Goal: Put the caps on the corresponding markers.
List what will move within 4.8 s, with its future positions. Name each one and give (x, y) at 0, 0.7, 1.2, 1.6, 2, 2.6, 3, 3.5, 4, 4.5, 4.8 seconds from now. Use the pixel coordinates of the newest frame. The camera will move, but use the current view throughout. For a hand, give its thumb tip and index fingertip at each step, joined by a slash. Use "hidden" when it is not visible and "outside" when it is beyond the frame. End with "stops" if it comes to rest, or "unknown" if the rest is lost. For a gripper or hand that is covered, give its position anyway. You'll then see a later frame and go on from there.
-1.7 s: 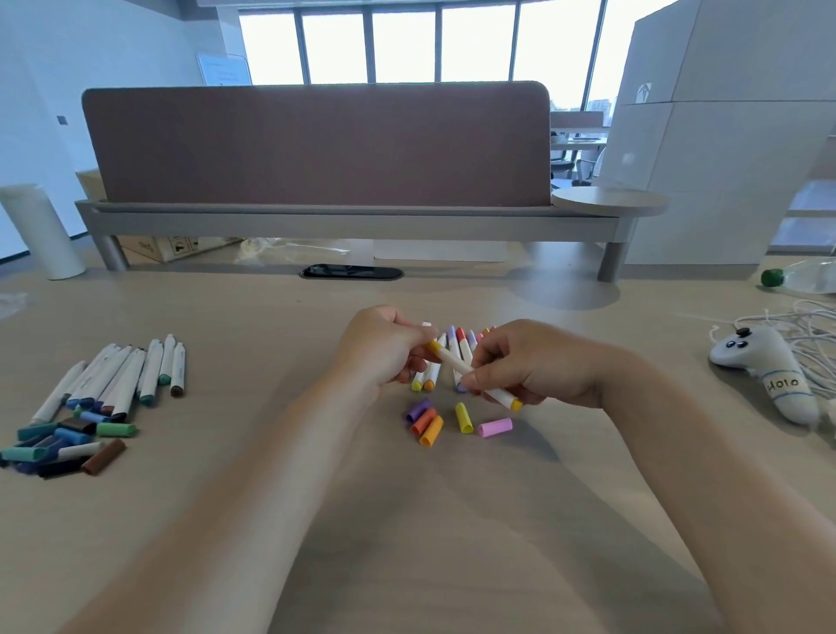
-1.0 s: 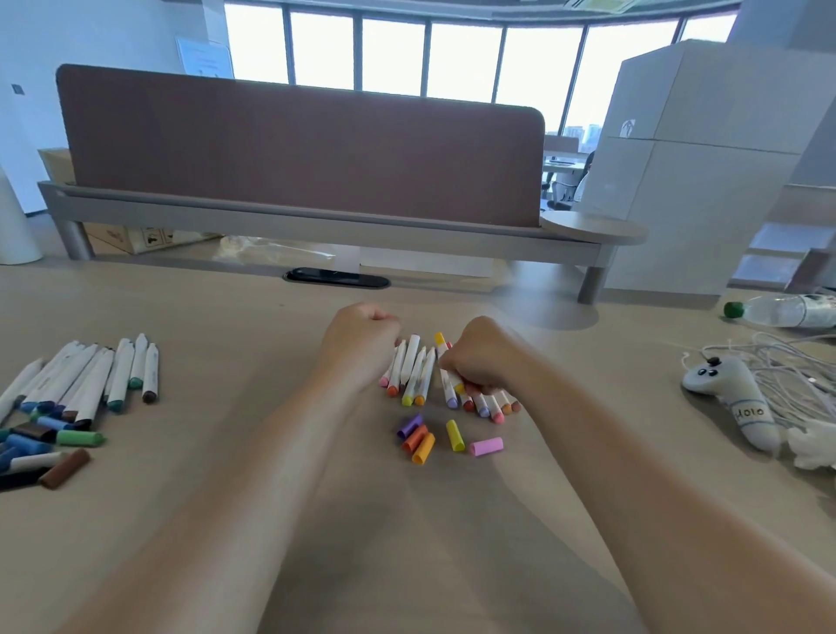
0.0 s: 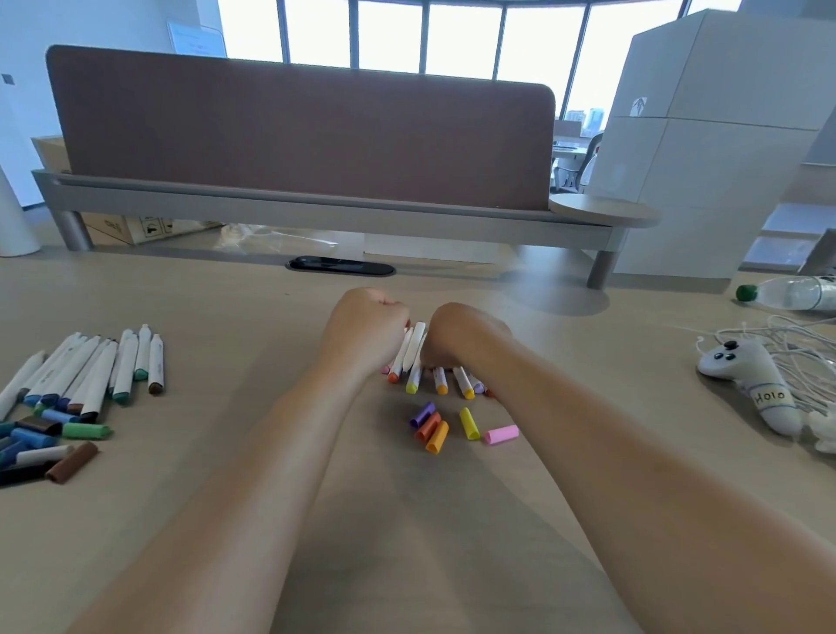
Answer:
white marker with light orange end: (439, 375) (503, 382) (511, 387) (497, 398) (491, 397) (478, 384) (461, 366) stops
light orange marker cap: (438, 437) (441, 431) (434, 336) (425, 345) (426, 345) (426, 342) (442, 332) (439, 334) stops
white marker with lemon-yellow end: (415, 371) (415, 371) (415, 371) (415, 371) (415, 371) (415, 371) (415, 371) (418, 375) (475, 361) (524, 381) (532, 369)
lemon-yellow marker cap: (469, 424) (469, 424) (469, 424) (469, 424) (469, 424) (469, 424) (469, 424) (469, 424) (469, 424) (468, 421) (451, 339)
left hand: (394, 313)/(397, 330) (448, 455)/(464, 419) (445, 352)/(437, 337) (422, 331)/(412, 334) (427, 328)/(412, 334) (426, 327)/(416, 334) (386, 312)/(390, 325) (387, 315)/(389, 327) (431, 323)/(427, 337) (482, 434)/(473, 405) (462, 360)/(451, 341)
right hand: (432, 359)/(444, 355) (490, 378)/(510, 385) (490, 379)/(510, 388) (479, 402)/(500, 407) (471, 398)/(484, 407) (456, 375)/(470, 392) (462, 358)/(467, 371) (420, 360)/(435, 359) (464, 351)/(477, 356) (499, 380)/(513, 392) (506, 371)/(508, 378)

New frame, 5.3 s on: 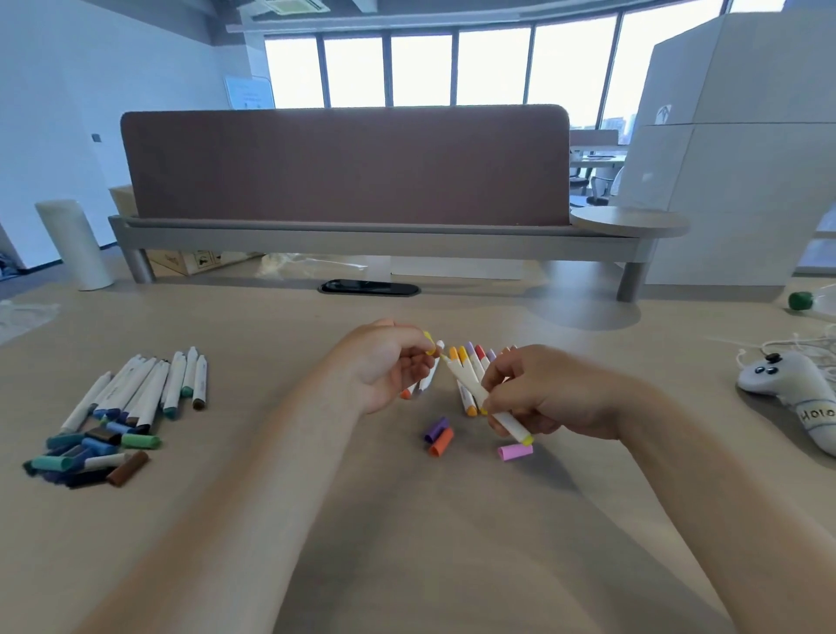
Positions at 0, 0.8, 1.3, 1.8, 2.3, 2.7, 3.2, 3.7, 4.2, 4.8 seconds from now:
white marker with lemon-yellow end: (487, 399) (476, 395) (467, 368) (461, 393) stops
lemon-yellow marker cap: (431, 342) (440, 356) (448, 339) (448, 361) stops
white marker with purple end: (429, 366) (429, 366) (429, 366) (437, 355) (443, 344) (426, 324) (408, 335) (378, 327) (383, 333) (405, 340)
purple marker cap: (435, 430) (435, 430) (435, 430) (435, 430) (435, 430) (435, 430) (435, 430) (439, 404) (439, 370) (453, 354)
left hand: (428, 352)/(424, 338) (439, 348)/(429, 343) (410, 329)/(415, 341) (422, 369)/(417, 371) (428, 358)/(417, 353) (414, 348)/(418, 357) (410, 353)/(416, 358) (389, 329)/(389, 331) (394, 334)/(396, 336) (418, 335)/(420, 345)
right hand: (488, 411)/(486, 406) (471, 389)/(471, 397) (475, 370)/(485, 372) (479, 369)/(486, 375) (481, 353)/(506, 369) (458, 389)/(458, 391) (438, 412)/(425, 416) (440, 402)/(449, 406) (448, 374)/(446, 381) (460, 355)/(462, 362)

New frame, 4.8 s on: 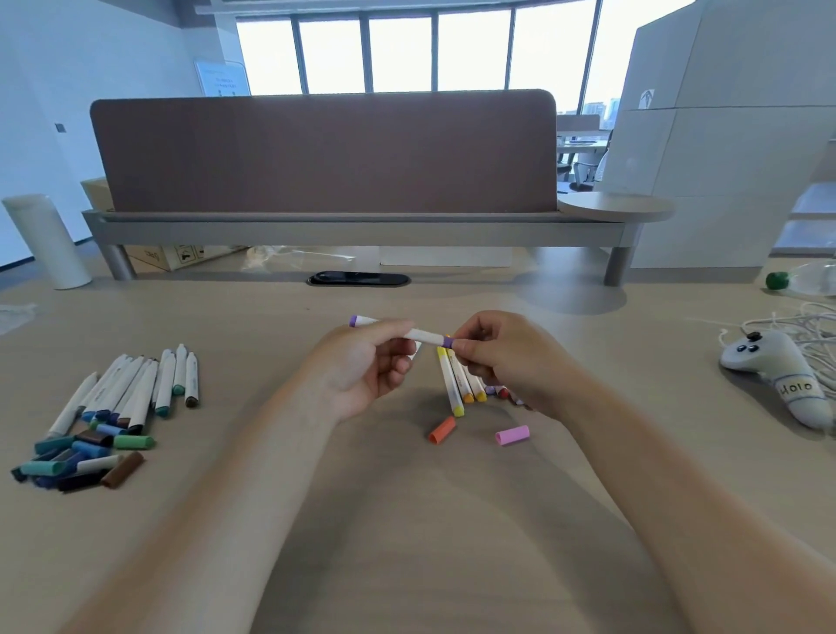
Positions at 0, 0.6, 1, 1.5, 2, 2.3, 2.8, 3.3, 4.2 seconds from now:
white marker with purple end: (401, 331) (410, 342) (419, 349) (443, 372) stops
purple marker cap: (448, 342) (453, 333) (428, 328) (433, 345) stops
white marker with red-orange end: (405, 366) (405, 366) (411, 354) (416, 342) (408, 330) (406, 321) (430, 327) (427, 330) (429, 348)
red-orange marker cap: (441, 430) (441, 430) (441, 430) (441, 430) (441, 430) (430, 432) (487, 321) (480, 325) (444, 343)
left hand: (413, 325)/(416, 335) (407, 336)/(413, 349) (402, 345)/(409, 345) (400, 353)/(393, 357) (386, 344)/(379, 364) (396, 334)/(400, 341) (401, 337)/(406, 336) (396, 334)/(401, 338) (404, 349)/(402, 351)
right hand: (456, 344)/(457, 351) (462, 335)/(453, 338) (495, 322)/(496, 337) (499, 338)/(506, 352) (450, 393)/(445, 387) (432, 429)/(418, 423) (500, 325)/(487, 326) (491, 325)/(482, 330) (500, 319)/(489, 328)

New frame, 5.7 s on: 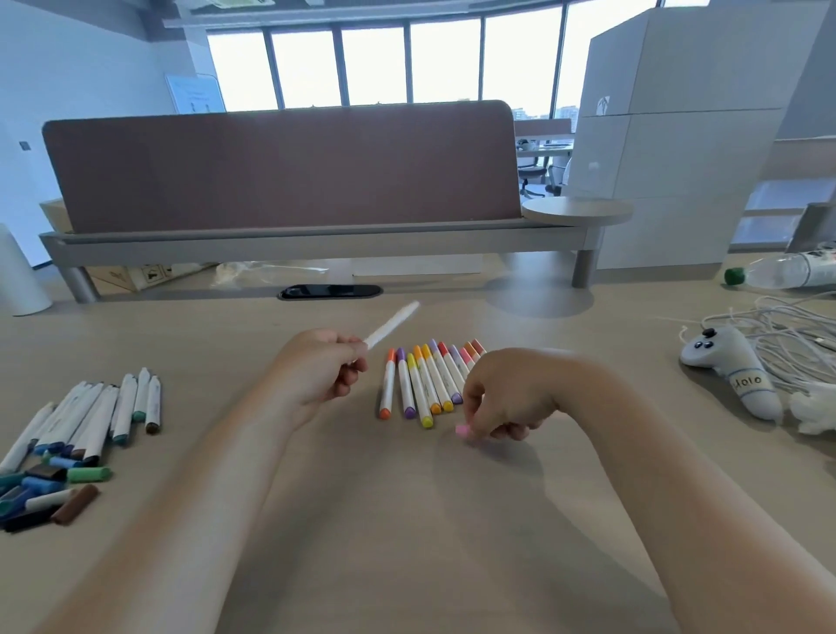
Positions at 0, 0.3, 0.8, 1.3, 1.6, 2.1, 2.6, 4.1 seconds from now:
white marker with pink end: (385, 329) (388, 345) (391, 347) (413, 351) (411, 358) (375, 374) stops
pink marker cap: (464, 429) (472, 350) (454, 347) (454, 343) (443, 331) (381, 358) stops
white marker with brown end: (153, 403) (153, 403) (153, 403) (153, 403) (153, 403) (153, 403) (153, 403) (139, 417)
left hand: (360, 349)/(366, 351) (360, 346)/(365, 343) (362, 348)/(367, 347) (387, 359)/(388, 360) (408, 362)/(412, 370) (372, 378)/(363, 398) (328, 352)/(326, 372) outside
right hand: (464, 430)/(483, 429) (475, 357)/(483, 369) (454, 349)/(461, 355) (462, 342)/(458, 347) (454, 328)/(441, 334) (445, 339)/(444, 360) (404, 347)/(411, 369) (151, 427)/(159, 431)

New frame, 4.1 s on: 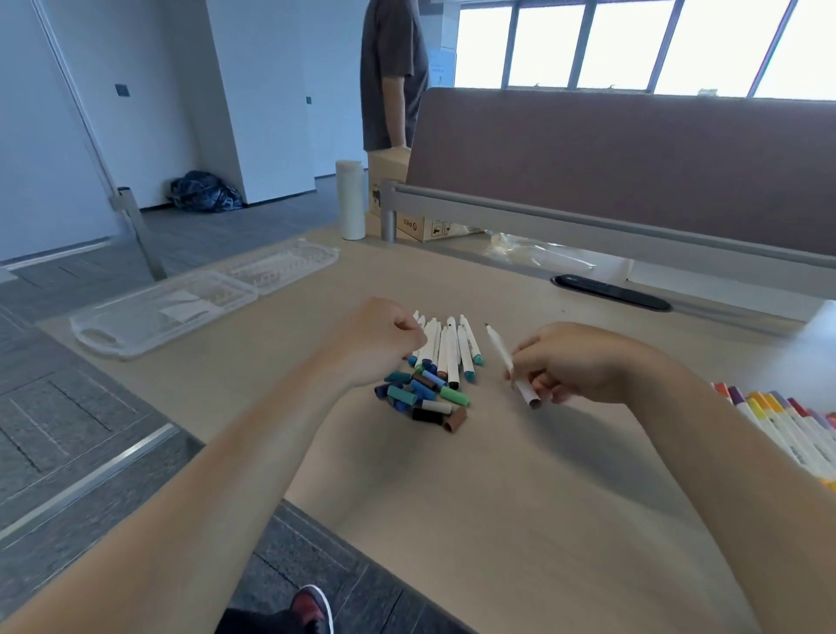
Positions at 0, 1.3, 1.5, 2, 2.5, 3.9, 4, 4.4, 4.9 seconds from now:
white marker with brown end: (512, 367) (522, 412) (521, 407) (512, 389) (527, 359) (537, 360) stops
brown marker cap: (455, 420) (441, 354) (445, 358) (452, 354) (479, 326) hidden hidden (508, 336) (508, 336)
white marker with green end: (470, 340) (470, 340) (470, 340) (470, 340) (470, 340) (484, 352) (487, 364) (501, 373) (513, 369)
green marker cap: (453, 395) (453, 395) (453, 395) (453, 395) (453, 395) (453, 395) (453, 395) (460, 398) (452, 370)
left hand: (422, 332)/(421, 346) (436, 351)/(437, 347) (442, 349)/(437, 345) (453, 344)/(437, 341) (442, 316)/(450, 321) (425, 343)/(427, 352) (430, 352)/(434, 359) (465, 386)/(464, 387) (475, 376)/(469, 380)
right hand: (517, 380)/(513, 384) (511, 415)/(504, 426) (511, 410)/(503, 422) (491, 386)/(487, 402) (506, 354)/(505, 371) (489, 361)/(497, 369) (492, 377)/(495, 380) (499, 389)/(511, 389) (513, 380)/(519, 380)

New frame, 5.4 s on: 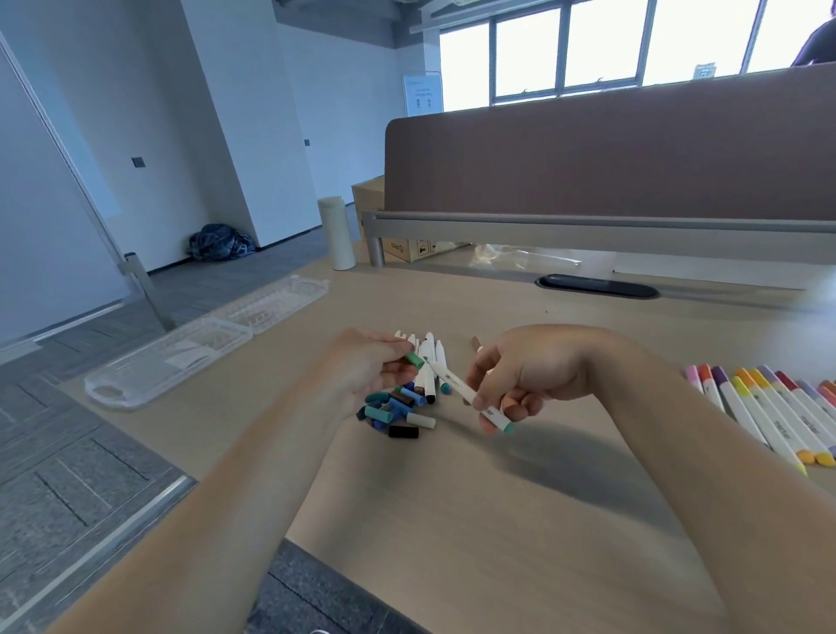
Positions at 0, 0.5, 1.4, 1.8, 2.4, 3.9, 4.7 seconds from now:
white marker with green end: (470, 396) (472, 402) (468, 366) (490, 385) hidden hidden hidden
green marker cap: (414, 358) (413, 363) (433, 334) (460, 337) hidden hidden (458, 344)
white marker with teal end: (441, 365) (441, 365) (441, 365) (441, 365) (440, 369) (438, 381) (456, 382)
left hand: (408, 352)/(414, 351) (411, 351)/(411, 358) (402, 326)/(403, 323) (374, 337)/(384, 339) (368, 346)/(378, 347) (384, 387)/(376, 391) (377, 352)/(389, 355)
right hand: (478, 405)/(474, 399) (476, 407)/(476, 403) (461, 366)/(471, 377) (482, 358)/(480, 357) (458, 374)/(452, 371) (440, 383)/(457, 394) (465, 389)/(466, 389)

